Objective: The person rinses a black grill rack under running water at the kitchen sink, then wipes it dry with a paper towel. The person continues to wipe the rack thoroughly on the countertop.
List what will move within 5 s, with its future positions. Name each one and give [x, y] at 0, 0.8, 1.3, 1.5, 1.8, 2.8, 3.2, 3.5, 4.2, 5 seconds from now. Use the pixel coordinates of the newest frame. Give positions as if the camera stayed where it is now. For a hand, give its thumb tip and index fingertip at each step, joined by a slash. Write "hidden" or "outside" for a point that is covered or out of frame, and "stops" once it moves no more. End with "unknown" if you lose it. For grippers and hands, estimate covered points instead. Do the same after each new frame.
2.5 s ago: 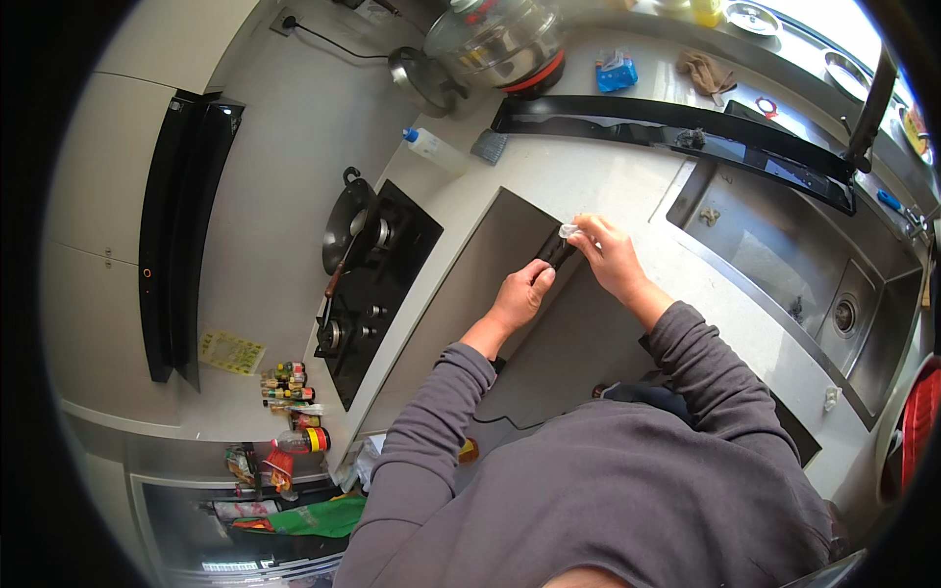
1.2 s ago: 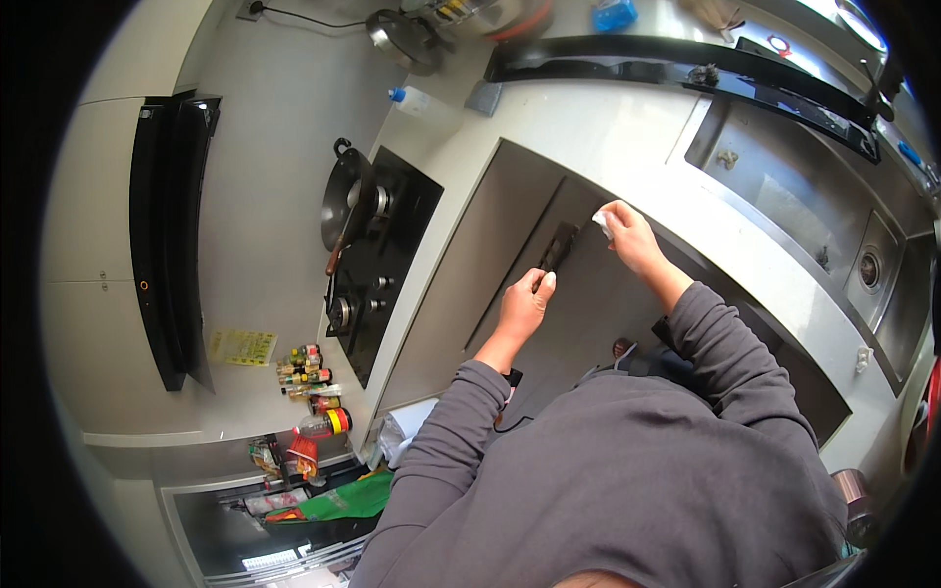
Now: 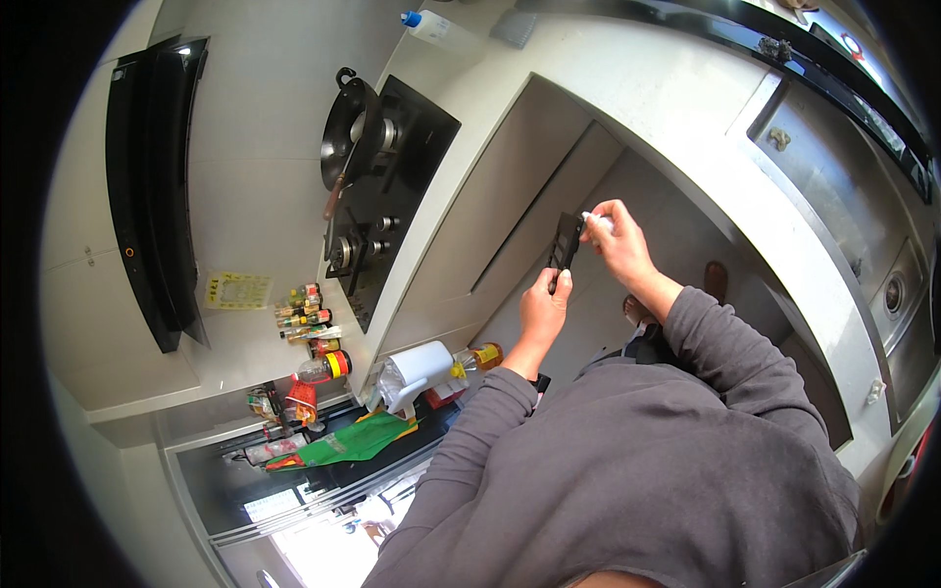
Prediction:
black grill rack: [565, 243] [559, 248] [565, 246] [567, 246] [563, 243] [567, 231] [588, 239] [595, 231] [579, 211] [561, 175]
crumpled white paper towel: [598, 222] [590, 234] [590, 231] [594, 226] [599, 219] [590, 228] [604, 207] [617, 178] [601, 170] [557, 211]
left hand: [568, 272]/[560, 279] [567, 278]/[557, 283] [573, 279]/[563, 282] [575, 277]/[565, 282] [571, 274]/[562, 279] [574, 261]/[564, 265] [588, 267]/[576, 244] [576, 292]/[571, 272] [561, 285]/[557, 266] [542, 256]/[538, 233]
right hand: [588, 215]/[593, 216] [580, 228]/[589, 241] [582, 229]/[582, 244] [587, 224]/[585, 241] [601, 226]/[599, 203] [585, 229]/[586, 229] [589, 207]/[598, 222] [599, 177]/[607, 191] [597, 165]/[602, 181] [556, 207]/[558, 220]

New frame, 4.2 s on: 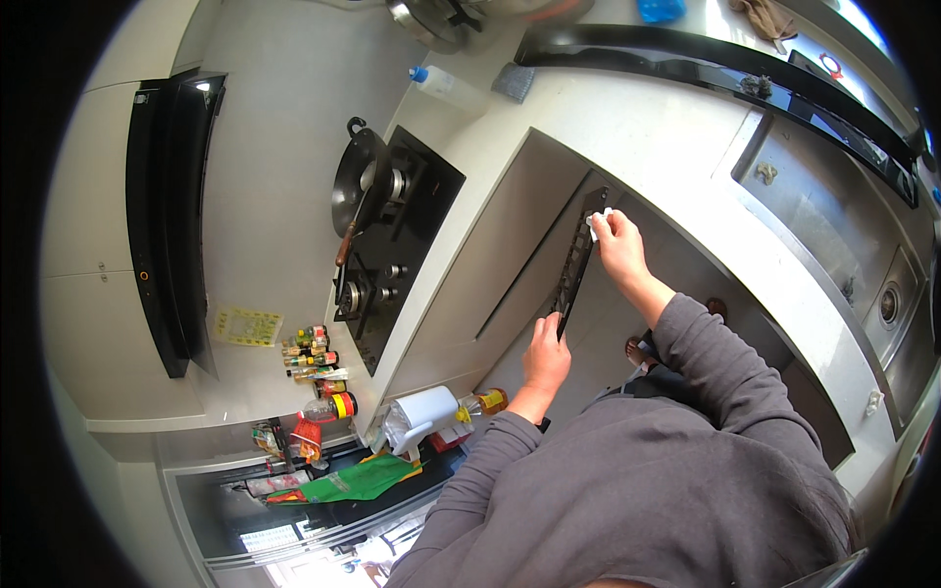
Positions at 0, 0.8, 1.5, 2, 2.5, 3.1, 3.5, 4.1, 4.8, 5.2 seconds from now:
black grill rack: [578, 260] [560, 227] [571, 250] [562, 250] [562, 250] [567, 245] [574, 245] [580, 246] [570, 255] [546, 268]
crumpled white paper towel: [597, 220] [557, 261] [580, 236] [571, 239] [582, 203] [583, 230] [602, 196] [598, 196] [579, 217] [579, 201]
left hand: [561, 330]/[557, 313] [543, 303]/[540, 282] [560, 315]/[555, 295] [547, 326]/[542, 301] [547, 327]/[543, 304] [554, 319]/[549, 299] [559, 320]/[555, 300] [563, 323]/[557, 302] [553, 326]/[546, 304] [507, 354]/[503, 342]
right hand: [593, 216]/[598, 230] [555, 258]/[557, 270] [565, 245]/[570, 254] [561, 245]/[558, 250] [582, 197]/[574, 201] [574, 232]/[572, 240] [592, 200]/[584, 207] [592, 200]/[591, 209] [567, 223]/[569, 229] [563, 204]/[554, 209]

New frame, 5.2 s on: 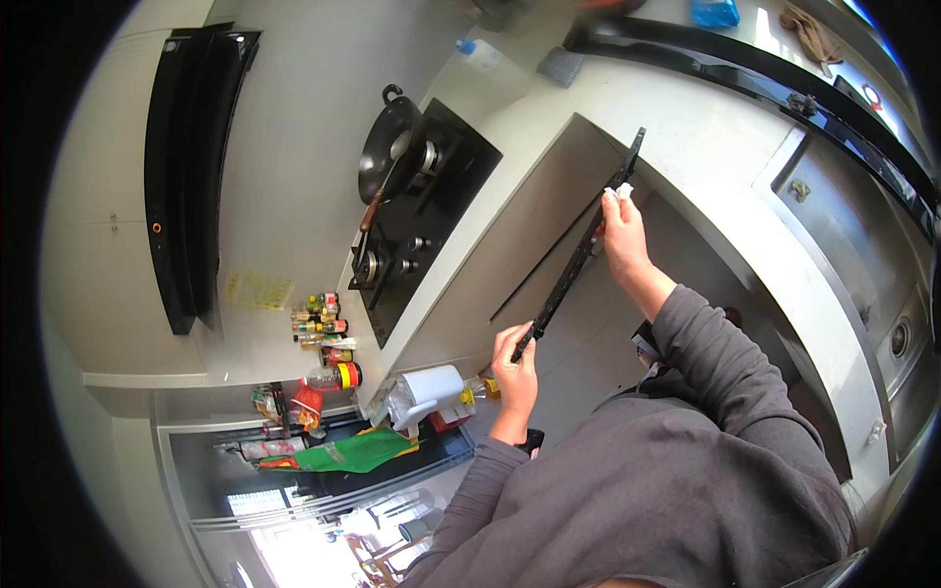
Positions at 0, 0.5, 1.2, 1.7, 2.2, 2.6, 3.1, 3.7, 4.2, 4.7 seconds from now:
black grill rack: [581, 254] [568, 258] [569, 248] [571, 247] [583, 262] [586, 261] [569, 261] [578, 274] [580, 285] [591, 287]
crumpled white paper towel: [620, 191] [599, 215] [575, 254] [572, 265] [615, 219] [614, 220] [569, 251] [580, 295] [587, 328] [566, 361]
left hand: [531, 338]/[528, 325] [528, 323]/[527, 307] [534, 313]/[531, 297] [541, 306]/[541, 288] [547, 312]/[535, 304] [559, 320]/[546, 326] [551, 320]/[541, 326] [559, 334]/[548, 338] [561, 347]/[551, 344] [579, 343]/[568, 333]
right hand: [604, 192]/[594, 196] [581, 215]/[572, 228] [555, 255]/[551, 274] [552, 261]/[549, 283] [599, 216]/[589, 231] [600, 216]/[588, 228] [576, 268]/[567, 250] [587, 295]/[580, 291] [581, 326]/[584, 315] [562, 351]/[564, 340]

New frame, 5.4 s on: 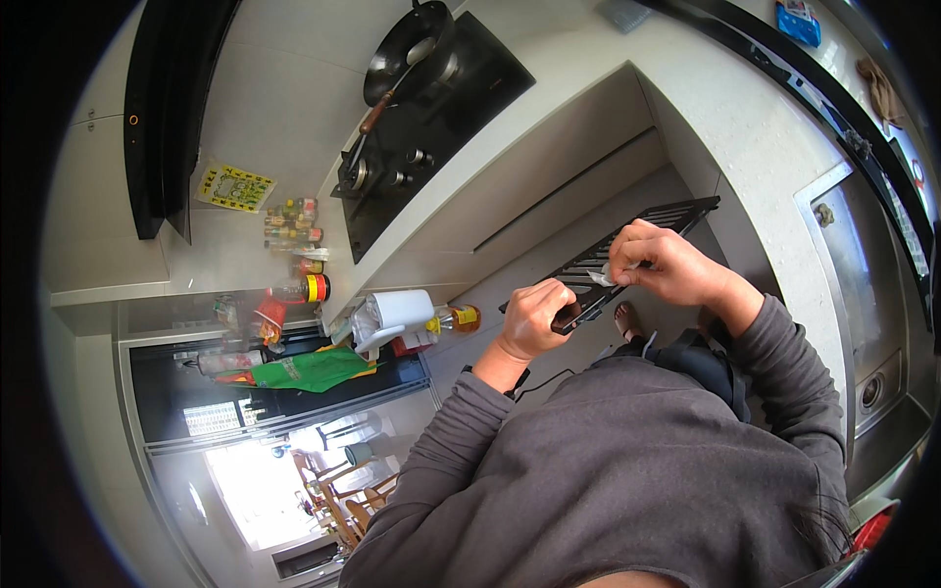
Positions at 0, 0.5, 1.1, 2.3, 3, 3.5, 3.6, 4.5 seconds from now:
black grill rack: [603, 256] [602, 260] [609, 251] [616, 260] [616, 268] [621, 272] [610, 269] [618, 269]
crumpled white paper towel: [604, 276] [611, 283] [601, 282] [603, 300] [599, 311] [590, 321] [604, 311] [583, 330]
left hand: [572, 309]/[566, 307] [569, 312]/[564, 308] [568, 306]/[564, 301] [577, 308]/[571, 304] [577, 313]/[569, 310] [585, 316]/[578, 307] [580, 316]/[573, 307] [589, 318]/[579, 307]
right hand: [625, 279]/[618, 276] [622, 294]/[619, 286] [617, 288]/[615, 284] [618, 301]/[621, 296] [614, 310]/[617, 307] [602, 320]/[607, 311] [609, 314]/[611, 307] [605, 327]/[599, 317]

